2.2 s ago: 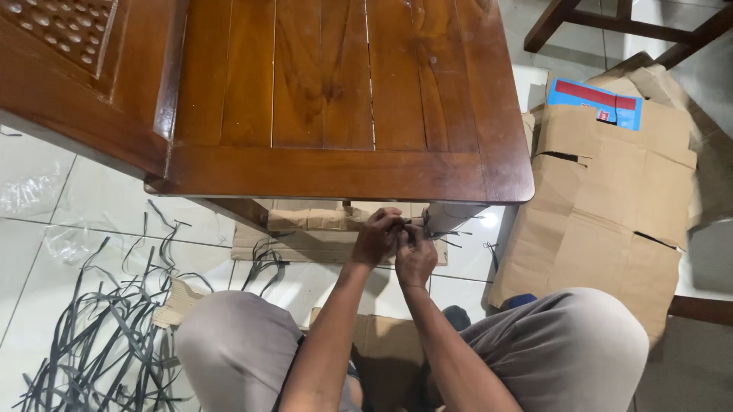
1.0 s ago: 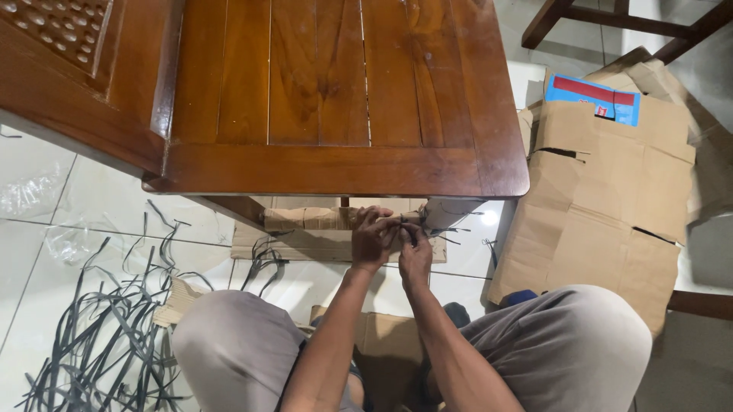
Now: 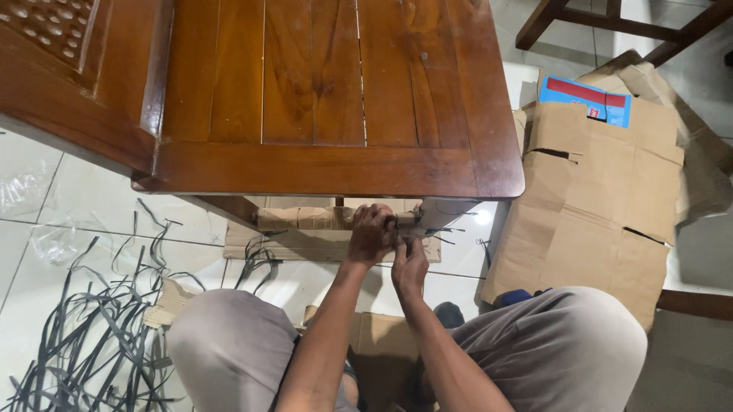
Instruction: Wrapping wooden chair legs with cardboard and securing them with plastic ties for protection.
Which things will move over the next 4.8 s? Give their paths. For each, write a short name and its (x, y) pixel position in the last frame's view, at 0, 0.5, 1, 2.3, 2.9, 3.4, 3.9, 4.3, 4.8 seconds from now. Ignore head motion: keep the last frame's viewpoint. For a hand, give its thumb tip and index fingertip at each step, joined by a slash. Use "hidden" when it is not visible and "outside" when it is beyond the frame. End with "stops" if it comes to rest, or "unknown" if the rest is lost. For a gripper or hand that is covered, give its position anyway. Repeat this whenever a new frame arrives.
black plastic tie: (486, 247) (486, 247) (486, 247) (486, 247) (471, 251) (458, 278) (426, 257) (413, 258) (389, 265)
left hand: (395, 224)/(393, 220) (395, 223)/(393, 220) (379, 230)/(381, 211) (395, 238)/(393, 208) (404, 275)/(412, 264) (409, 289)/(414, 284) (413, 275)/(414, 274) (409, 259)/(413, 263) (388, 263)/(388, 265)
right hand: (400, 238)/(399, 241) (400, 244)/(398, 248) (413, 249)/(408, 253) (470, 284)/(481, 266) (464, 263)/(470, 251) (457, 285)/(463, 275) (428, 265)/(428, 270) (417, 240)/(420, 236) (397, 251)/(399, 252)

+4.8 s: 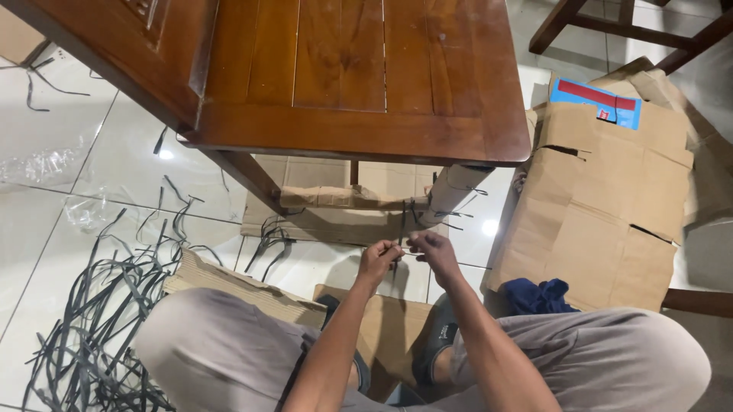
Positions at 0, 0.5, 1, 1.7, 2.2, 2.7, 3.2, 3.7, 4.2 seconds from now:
black plastic tie: (403, 246) (393, 245) (396, 251) (388, 251) (395, 253) (390, 232) (380, 215) (382, 203) (376, 211)
left hand: (400, 248)/(400, 251) (396, 255)/(394, 260) (393, 243)/(393, 241) (381, 233)/(381, 234) (369, 213)/(370, 194) (371, 210)/(369, 203) (372, 218)/(374, 206) (378, 204)/(370, 207) (383, 203)/(381, 201)
right hand: (410, 235)/(411, 238) (393, 243)/(392, 246) (393, 248)/(398, 254) (385, 255)/(388, 262) (396, 261)/(398, 267) (388, 236)/(388, 234) (376, 222)/(382, 220) (375, 226)/(378, 224) (368, 221)/(370, 220)

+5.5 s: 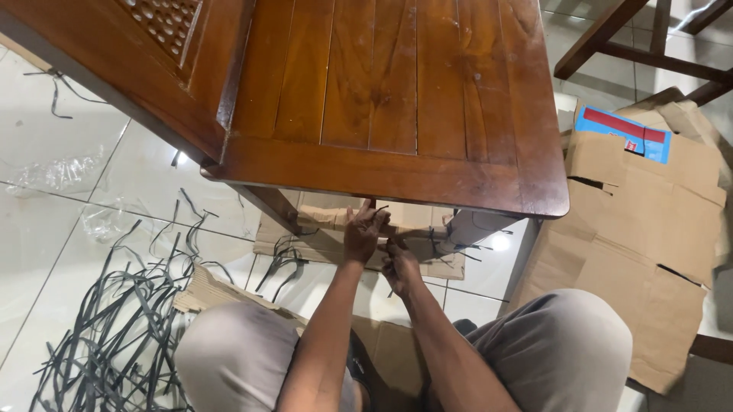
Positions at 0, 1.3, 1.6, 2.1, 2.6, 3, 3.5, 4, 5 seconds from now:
left hand: (387, 210)/(390, 217) (389, 217)/(390, 219) (397, 222)/(395, 224) (395, 223)/(398, 218) (397, 229)/(395, 225) (392, 233)/(394, 227) (391, 231)/(394, 220) (396, 227)/(382, 211) (378, 196)/(385, 207)
right hand: (389, 248)/(393, 241) (395, 239)/(389, 243) (396, 231)/(391, 236) (399, 233)/(400, 235) (391, 239)/(392, 238) (399, 235)/(402, 235) (390, 239)/(392, 236) (395, 231)/(391, 235) (397, 254)/(394, 249)

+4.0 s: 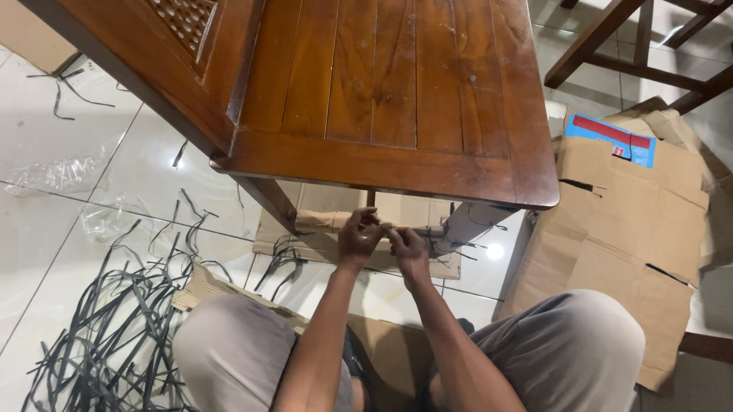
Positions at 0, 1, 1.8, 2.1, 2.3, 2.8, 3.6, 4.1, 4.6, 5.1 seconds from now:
left hand: (391, 227)/(378, 212) (374, 198)/(380, 208) (384, 212)/(383, 217) (380, 209)/(381, 216) (384, 206)/(383, 206) (383, 219)/(384, 197) (388, 222)/(380, 208) (389, 225)/(395, 197) (385, 224)/(386, 194) (387, 224)/(385, 195)
right hand: (390, 231)/(387, 235) (392, 255)/(389, 250) (391, 249)/(382, 247) (391, 253)/(381, 250) (393, 254)/(383, 249) (391, 249)/(384, 240) (390, 242)/(386, 230) (389, 228)/(387, 226) (392, 225)/(392, 225) (393, 222)/(394, 224)

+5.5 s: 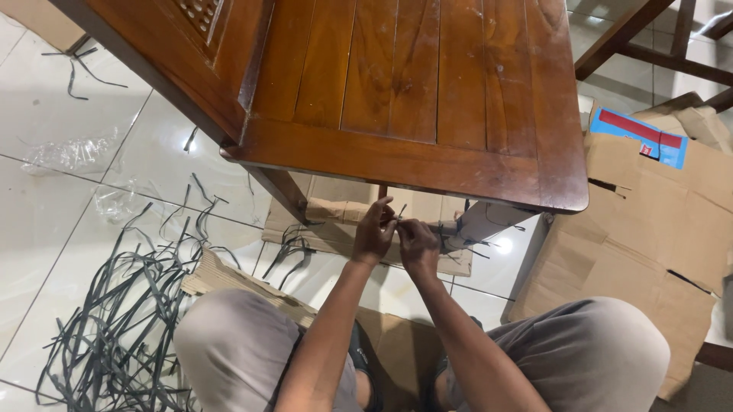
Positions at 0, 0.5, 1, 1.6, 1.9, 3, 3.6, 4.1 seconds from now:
wooden chair: (379, 82) (379, 82) (379, 82) (379, 82) (379, 82) (379, 82) (384, 80) (411, 68)
black plastic tie: (399, 219) (401, 222) (399, 222) (404, 223) (406, 227) (427, 217) stops
left hand: (394, 222)/(392, 197) (398, 226)/(400, 223) (393, 220)/(393, 221) (389, 215)/(387, 218) (396, 218)/(391, 217) (374, 214)/(373, 210) (322, 221)/(289, 211) (339, 220)/(313, 199)
right hand: (396, 227)/(398, 225) (401, 222)/(400, 225) (400, 232)/(403, 230) (401, 246)/(402, 246) (407, 249)/(404, 243) (463, 244)/(475, 239) (485, 227)/(514, 215) (513, 198)/(539, 179)

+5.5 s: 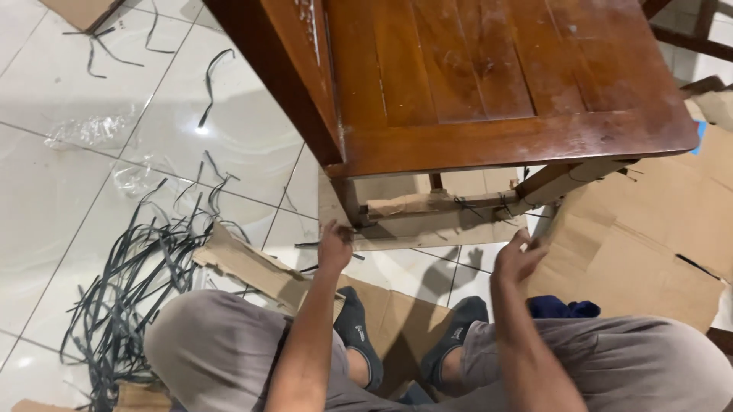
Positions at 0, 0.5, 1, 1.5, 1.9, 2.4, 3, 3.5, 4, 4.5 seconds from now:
black plastic tie: (353, 254) (407, 250) (422, 254) (471, 237) (445, 253) (429, 229) (413, 242) (412, 237) stops
left hand: (345, 241)/(346, 229) (389, 260)/(398, 260) (407, 275)/(412, 265) (406, 230)/(410, 223) (418, 214)/(419, 202) (420, 219)/(420, 207) (418, 226)/(419, 208) (419, 224)/(416, 214) (418, 220)/(418, 208) (415, 220)/(403, 211)
right hand: (526, 229)/(538, 235) (418, 246)/(416, 251) (449, 234)/(450, 237) (482, 246)/(480, 249) (448, 253)/(446, 258) (430, 226)/(428, 228) (426, 219)/(424, 221) (427, 212)/(424, 218) (421, 225)/(416, 225) (422, 206)/(421, 216)

